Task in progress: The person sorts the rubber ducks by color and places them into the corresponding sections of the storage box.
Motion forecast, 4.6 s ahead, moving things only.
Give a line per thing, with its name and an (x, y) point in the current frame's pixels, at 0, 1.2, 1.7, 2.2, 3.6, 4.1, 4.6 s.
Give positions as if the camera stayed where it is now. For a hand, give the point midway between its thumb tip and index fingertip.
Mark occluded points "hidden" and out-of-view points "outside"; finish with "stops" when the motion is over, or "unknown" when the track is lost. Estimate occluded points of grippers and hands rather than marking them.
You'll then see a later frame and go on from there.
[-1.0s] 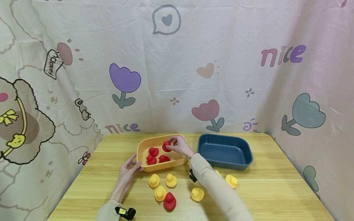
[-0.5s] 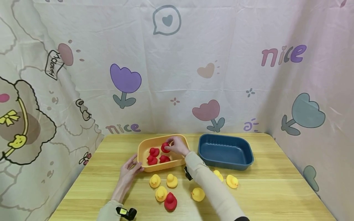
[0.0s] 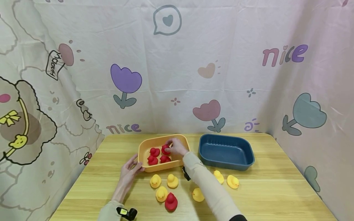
right hand: (161, 150) (161, 150) (165, 160) (166, 170) (167, 199) stops

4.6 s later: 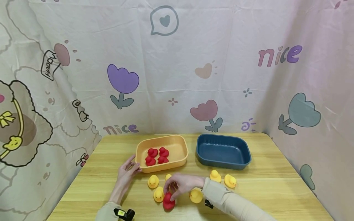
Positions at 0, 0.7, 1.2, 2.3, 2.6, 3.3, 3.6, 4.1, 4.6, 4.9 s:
red rubber duck: (169, 201) (168, 188) (169, 176) (173, 156) (173, 154) (173, 154) (173, 155) (173, 156) (171, 154) (171, 154)
right hand: (164, 200) (163, 186) (166, 175) (170, 156) (170, 153) (169, 153) (169, 154) (168, 155) (169, 152) (171, 152)

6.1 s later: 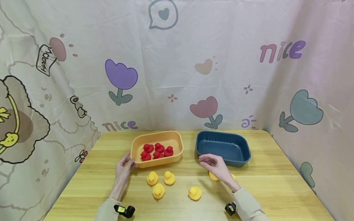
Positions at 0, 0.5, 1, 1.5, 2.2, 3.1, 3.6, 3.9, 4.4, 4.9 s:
yellow rubber duck: (169, 178) (169, 178) (169, 178) (169, 178) (176, 178) (190, 176) stops
yellow rubber duck: (152, 178) (152, 178) (152, 178) (152, 178) (163, 179) (180, 177) stops
yellow rubber duck: (158, 191) (158, 191) (158, 191) (158, 191) (170, 190) (185, 188) stops
orange plastic tray: (157, 149) (156, 148) (156, 148) (156, 148) (156, 148) (156, 148) (156, 147) (154, 146) (147, 146) (145, 146)
dark blue plastic tray: (223, 149) (223, 149) (223, 149) (223, 149) (223, 149) (223, 149) (223, 147) (220, 147) (207, 145) (204, 146)
left hand: (128, 157) (128, 163) (136, 159) (142, 158) (169, 181) (192, 151) (194, 145) (192, 144) (181, 145) (177, 147)
right hand: (197, 163) (203, 169) (200, 172) (181, 172) (197, 170) (215, 166) (217, 168) (217, 167) (216, 166) (208, 172)

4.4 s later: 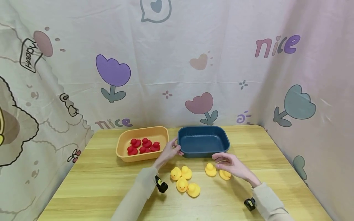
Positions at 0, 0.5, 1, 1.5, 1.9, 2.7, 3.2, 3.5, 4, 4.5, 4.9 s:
yellow rubber duck: (186, 173) (186, 173) (186, 173) (186, 173) (191, 177) (191, 177) (191, 176) (190, 173) (190, 163) (191, 150) (189, 140)
right hand: (212, 163) (204, 169) (190, 177) (182, 174) (187, 176) (188, 176) (188, 176) (187, 173) (188, 164) (189, 150) (187, 140)

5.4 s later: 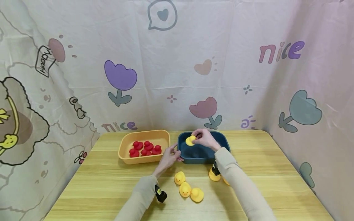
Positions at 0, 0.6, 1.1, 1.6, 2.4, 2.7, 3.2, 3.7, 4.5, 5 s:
yellow rubber duck: (191, 141) (191, 147) stops
yellow rubber duck: (197, 195) (197, 195) (197, 195) (197, 195) (197, 195) (197, 195) (197, 195) (196, 195) (196, 191) (196, 182)
right hand: (189, 140) (188, 147) (188, 148) (188, 145) (191, 157) (194, 169) (193, 189) (192, 196) (191, 192) (193, 183)

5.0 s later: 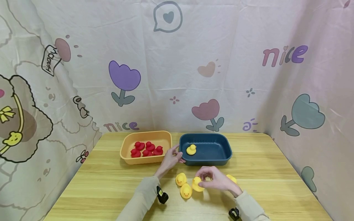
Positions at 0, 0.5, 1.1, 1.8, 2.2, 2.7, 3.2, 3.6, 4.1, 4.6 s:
yellow rubber duck: (198, 184) (198, 170) (199, 155) (199, 151) (196, 152) (194, 154) stops
right hand: (194, 184) (195, 169) (197, 155) (195, 150) (192, 151) (190, 154) (190, 155) (190, 157) (191, 154) (200, 161)

